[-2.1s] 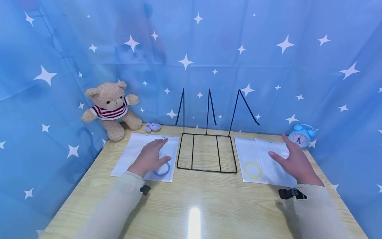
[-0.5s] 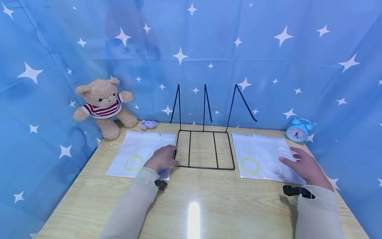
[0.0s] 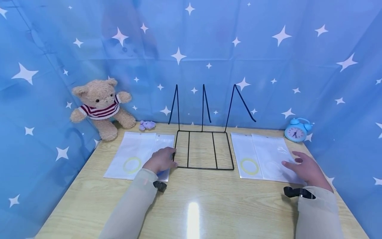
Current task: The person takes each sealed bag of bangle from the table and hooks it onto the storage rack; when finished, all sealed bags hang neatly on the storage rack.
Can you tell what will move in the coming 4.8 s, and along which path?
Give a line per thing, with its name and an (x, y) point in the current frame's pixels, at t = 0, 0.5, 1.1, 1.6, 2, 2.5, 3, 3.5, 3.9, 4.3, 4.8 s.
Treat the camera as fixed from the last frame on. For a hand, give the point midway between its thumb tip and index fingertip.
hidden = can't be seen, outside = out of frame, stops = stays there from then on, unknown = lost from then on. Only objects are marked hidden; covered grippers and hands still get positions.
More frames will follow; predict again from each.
sealed bag with white bangle: (274, 158) (274, 158) (275, 157) (275, 157) (275, 158) (274, 151) (269, 145) (269, 139) (270, 139) (269, 144) (268, 145)
right hand: (294, 157) (298, 164) (298, 167) (298, 167) (296, 167) (297, 159) (293, 150) (293, 147) (294, 149) stops

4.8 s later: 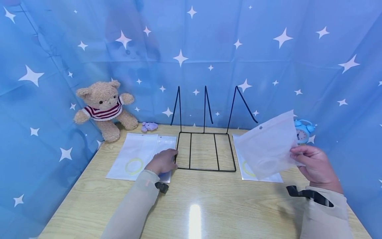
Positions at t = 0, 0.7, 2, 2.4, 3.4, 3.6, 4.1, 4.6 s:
sealed bag with white bangle: (270, 146) (266, 142) (256, 142) (255, 139) (250, 130) (249, 128) (247, 122) (246, 119)
right hand: (297, 153) (293, 150) (277, 155) (277, 151) (272, 145) (272, 144) (271, 140) (267, 140)

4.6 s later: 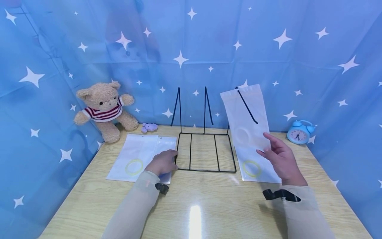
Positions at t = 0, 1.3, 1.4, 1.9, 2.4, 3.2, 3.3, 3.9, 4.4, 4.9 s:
sealed bag with white bangle: (246, 119) (242, 117) (242, 117) (236, 111) stops
right hand: (268, 140) (265, 139) (265, 139) (265, 140) (272, 139) (278, 153) (278, 156) (276, 163) (277, 168) (276, 168)

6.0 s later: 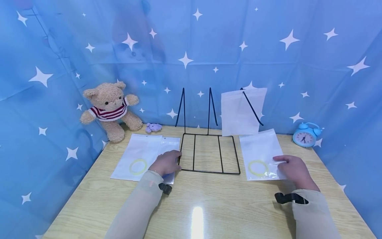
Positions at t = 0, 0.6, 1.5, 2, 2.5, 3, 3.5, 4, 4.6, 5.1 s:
sealed bag with yellow bangle: (263, 155) (271, 143) (293, 130) (287, 132) (263, 139) (244, 144) (238, 148) (233, 147) (228, 145) (226, 146)
right hand: (284, 163) (291, 153) (305, 148) (300, 146) (284, 149) (271, 154) (266, 157) (262, 159) (256, 158) (252, 161)

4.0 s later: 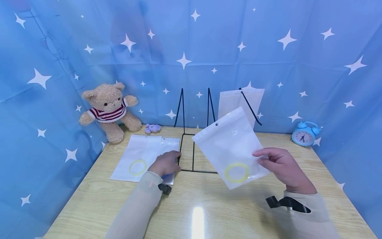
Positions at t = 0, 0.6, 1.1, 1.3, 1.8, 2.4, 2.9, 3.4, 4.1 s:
sealed bag with yellow bangle: (232, 147) (227, 145) (225, 146) (224, 146) (224, 143) (222, 137) (220, 129) (220, 124) (218, 119)
right hand: (261, 158) (255, 157) (251, 161) (250, 160) (249, 157) (248, 154) (247, 154) (246, 151) (243, 150)

